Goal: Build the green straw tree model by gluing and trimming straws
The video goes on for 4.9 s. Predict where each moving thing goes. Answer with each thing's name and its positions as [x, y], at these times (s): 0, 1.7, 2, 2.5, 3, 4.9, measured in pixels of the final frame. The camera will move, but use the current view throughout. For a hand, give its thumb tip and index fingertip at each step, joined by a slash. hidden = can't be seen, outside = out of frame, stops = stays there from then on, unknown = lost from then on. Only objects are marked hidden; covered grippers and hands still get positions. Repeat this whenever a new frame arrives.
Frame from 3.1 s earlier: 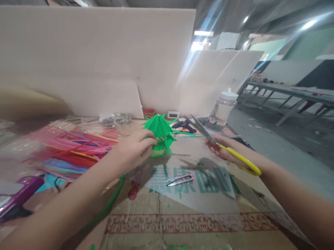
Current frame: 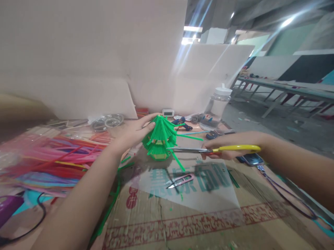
green straw tree model: [160, 138] [166, 136] [167, 135] [167, 135] [167, 135] [170, 137]
scissors with yellow and red handles: [209, 151] [204, 146] [201, 147] [208, 162] [216, 150] hidden
left hand: [157, 123]/[160, 115] [166, 121]/[172, 116] [166, 122]/[173, 117] [168, 122]/[170, 111] [164, 125]/[173, 112] [166, 124]/[179, 114]
right hand: [205, 150]/[204, 158] [210, 154]/[202, 154] [203, 157]/[202, 156] [217, 172]/[207, 167] [227, 162]/[211, 158] unknown

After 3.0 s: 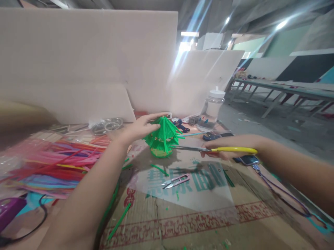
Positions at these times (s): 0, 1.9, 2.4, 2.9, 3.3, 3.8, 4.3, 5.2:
scissors with yellow and red handles: [209, 150] hidden [200, 162] [204, 148] [201, 148] [216, 151] [202, 146] [192, 171]

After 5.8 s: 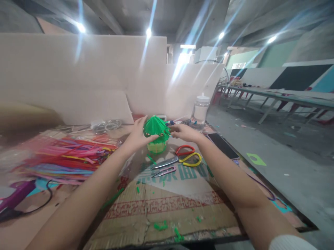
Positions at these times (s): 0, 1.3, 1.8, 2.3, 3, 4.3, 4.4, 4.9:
green straw tree model: [157, 134] [155, 132] [156, 133] [155, 133] [154, 134] [158, 133] [159, 133] [149, 128]
scissors with yellow and red handles: [178, 159] [178, 159] [178, 159] [178, 159] [178, 159] [181, 166] [187, 156] [178, 127]
left hand: [157, 135]/[147, 116] [148, 132]/[148, 129] [150, 134]/[148, 134] [143, 132]/[144, 131] [147, 124]/[145, 115] [158, 135]/[154, 140] [159, 135]/[156, 139] [147, 121]/[149, 124]
right hand: [171, 134]/[167, 131] [166, 131]/[167, 128] [167, 128]/[168, 131] [165, 131]/[167, 130] [169, 129]/[168, 128] [184, 170]/[167, 162] [183, 161]/[172, 151] [174, 133]/[178, 121]

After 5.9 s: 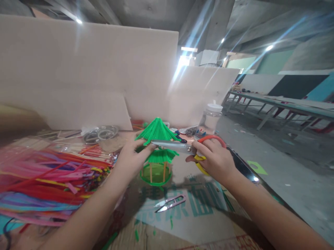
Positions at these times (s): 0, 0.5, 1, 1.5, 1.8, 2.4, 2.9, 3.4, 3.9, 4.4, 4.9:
green straw tree model: [157, 151] [153, 149] [157, 153] [157, 154] [153, 152] [147, 149] [152, 161] [152, 161] [152, 162] [153, 162] [151, 165]
scissors with yellow and red handles: [190, 148] [197, 147] [196, 150] [195, 150] [208, 142] [204, 143] [197, 151] [197, 151] [198, 152] stops
left hand: [156, 143]/[157, 141] [144, 142]/[148, 139] [149, 145]/[153, 144] [149, 145]/[154, 143] [143, 149]/[145, 149] [134, 146]/[135, 147] [140, 154]/[142, 149] [140, 154]/[143, 149] [137, 155]/[142, 146] [138, 154]/[144, 146] [139, 155]/[142, 149]
right hand: [186, 156]/[193, 146] [190, 159]/[194, 138] [189, 159]/[194, 137] [189, 157]/[194, 145] [197, 152]/[202, 136] [196, 153]/[200, 136] [189, 161]/[196, 143] [190, 158]/[196, 144] [191, 159]/[197, 143] [191, 159]/[195, 143] [191, 163]/[197, 144]

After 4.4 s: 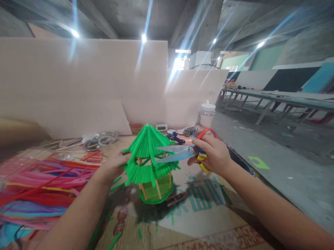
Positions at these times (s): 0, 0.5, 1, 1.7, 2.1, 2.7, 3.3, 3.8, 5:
green straw tree model: [151, 163] [150, 166] [148, 164] [153, 152] [147, 155] [148, 152] [147, 150] [147, 149] [147, 144]
scissors with yellow and red handles: [194, 151] [194, 151] [198, 142] [181, 156] [182, 157] [186, 157] [178, 151] [182, 145] hidden
left hand: [136, 157]/[143, 149] [138, 157]/[141, 151] [136, 158]/[140, 154] [141, 146]/[141, 136] [149, 145]/[136, 129] [141, 142]/[144, 131] [141, 139]/[145, 130] [140, 137]/[138, 130] [141, 143]/[143, 140]
right hand: [186, 158]/[189, 142] [187, 161]/[191, 143] [187, 152]/[188, 143] [174, 167]/[175, 158] [173, 168]/[174, 159] [182, 163]/[185, 153] [179, 147]/[175, 144] [175, 153]/[178, 142] unknown

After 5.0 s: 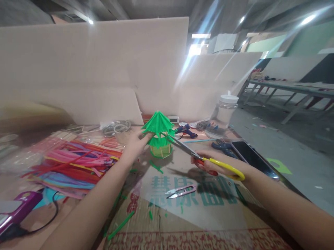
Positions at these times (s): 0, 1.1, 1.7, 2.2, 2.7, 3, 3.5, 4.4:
green straw tree model: [159, 134] [170, 141] [171, 142] [171, 142] [171, 142] [164, 138] [161, 136] [155, 147]
scissors with yellow and red handles: hidden [201, 164] [201, 164] [200, 163] [199, 166] [205, 175] [209, 162] [195, 164]
left hand: [154, 132]/[155, 130] [164, 140]/[167, 140] [165, 141]/[167, 141] [165, 142]/[167, 142] [166, 142]/[169, 142] [158, 137]/[160, 135] [153, 134]/[156, 132] [144, 143]/[148, 141]

